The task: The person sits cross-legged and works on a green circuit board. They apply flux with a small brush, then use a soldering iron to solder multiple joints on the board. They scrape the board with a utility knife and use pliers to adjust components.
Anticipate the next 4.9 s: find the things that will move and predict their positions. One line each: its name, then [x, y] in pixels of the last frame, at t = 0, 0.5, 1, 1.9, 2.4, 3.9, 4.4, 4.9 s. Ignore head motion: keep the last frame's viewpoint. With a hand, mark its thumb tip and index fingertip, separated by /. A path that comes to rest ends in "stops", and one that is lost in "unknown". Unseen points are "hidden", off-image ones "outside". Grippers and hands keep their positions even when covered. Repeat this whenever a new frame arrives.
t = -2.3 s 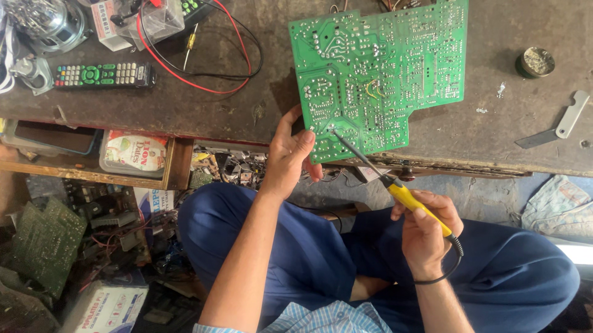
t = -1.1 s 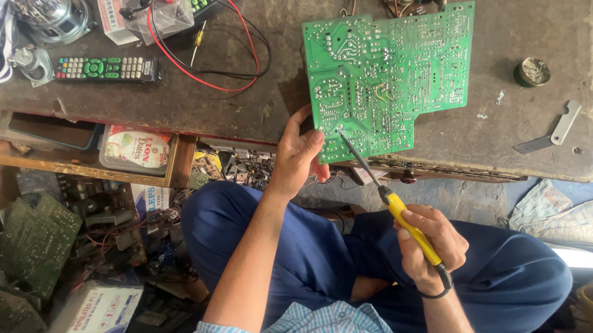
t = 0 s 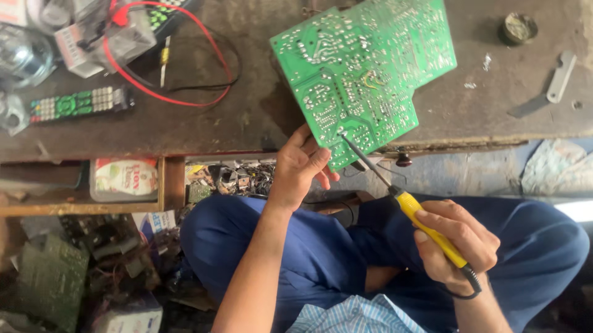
yellow soldering iron: [406, 201] [411, 206] [411, 204] [421, 203] [421, 190] [418, 184] [423, 184] [414, 185]
left hand: [328, 151]/[325, 122] [338, 157]/[329, 125] [338, 153]/[330, 122] [335, 153]/[329, 121] [322, 152]/[313, 116] stops
right hand: [420, 224]/[426, 211] [427, 230]/[431, 217] [425, 228]/[428, 215] [434, 226]/[440, 214] [453, 214]/[447, 200] [450, 204]/[440, 190] [457, 204]/[448, 191] [447, 203]/[436, 189]

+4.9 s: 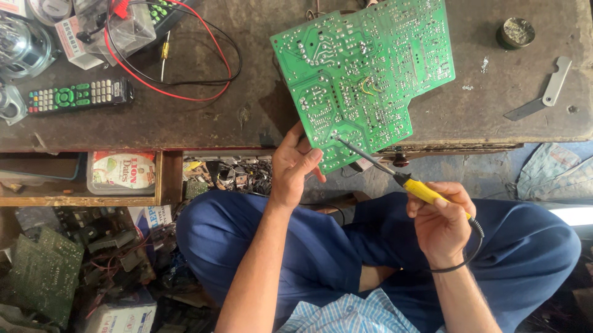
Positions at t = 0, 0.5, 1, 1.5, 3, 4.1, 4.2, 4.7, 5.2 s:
yellow soldering iron: [410, 185] [410, 192] [399, 201] [398, 203] [383, 210] [405, 195] [406, 193] [397, 185] [395, 184]
left hand: [318, 151]/[312, 115] [319, 149]/[312, 114] [319, 150]/[312, 114] [319, 148]/[311, 112] [322, 150]/[317, 123] [321, 150]/[317, 122] [321, 151]/[316, 122] [315, 149]/[313, 121] [301, 142]/[301, 114]
right hand: [442, 203]/[432, 190] [440, 218]/[435, 204] [416, 223]/[420, 211] [415, 226]/[416, 212] [389, 232]/[398, 222] [433, 221]/[431, 203] [433, 220]/[430, 200] [430, 205]/[420, 190] [425, 204]/[415, 187]

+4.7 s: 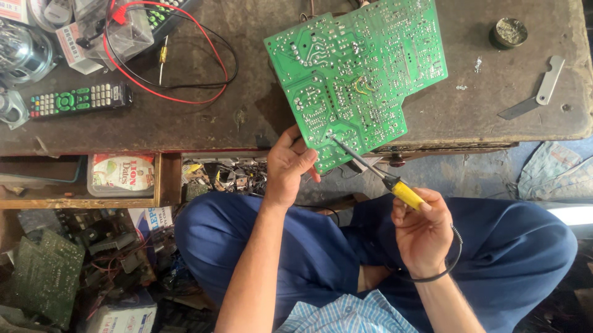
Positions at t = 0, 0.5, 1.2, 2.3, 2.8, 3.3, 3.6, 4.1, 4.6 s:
yellow soldering iron: [396, 186] [393, 186] [401, 185] [410, 178] [402, 176] stops
left hand: [313, 151]/[311, 123] [299, 144]/[299, 117] [301, 145]/[301, 117] [302, 143]/[303, 115] [302, 145]/[303, 116] [300, 139]/[303, 115] stops
right hand: [428, 206]/[418, 192] [423, 205]/[413, 188] [432, 206]/[423, 191] [446, 200]/[438, 187] [436, 196]/[428, 183] [434, 191]/[425, 178] stops

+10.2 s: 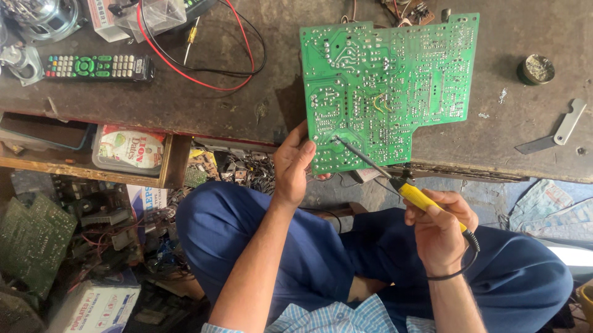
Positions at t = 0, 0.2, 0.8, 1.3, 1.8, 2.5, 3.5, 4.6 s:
yellow soldering iron: [405, 190] [406, 189] [409, 186] [412, 184] [412, 186] [506, 166] [488, 217] hidden
right hand: [435, 209]/[429, 194] [438, 208]/[431, 193] [440, 208]/[433, 194] [442, 205]/[435, 191] [444, 207]/[436, 194] [522, 217]/[529, 212] [463, 252]/[474, 228] [386, 142]/[390, 138]

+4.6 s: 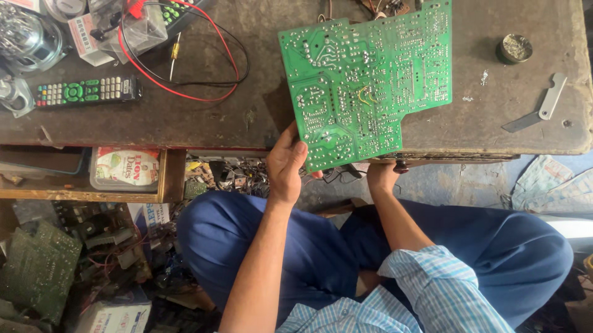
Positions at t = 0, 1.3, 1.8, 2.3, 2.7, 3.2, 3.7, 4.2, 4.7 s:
folding metal utility knife: [544, 114] [521, 156] [369, 174] [369, 169] [369, 168] [361, 170] [364, 173] [365, 167] [355, 176]
right hand: [377, 136]/[380, 131] [509, 152]/[515, 156] [368, 173]/[371, 157] [369, 163]/[372, 156] [370, 164]/[373, 154] [362, 169]/[364, 158] [366, 169]/[367, 158] [368, 166]/[371, 154] [358, 173]/[362, 160]

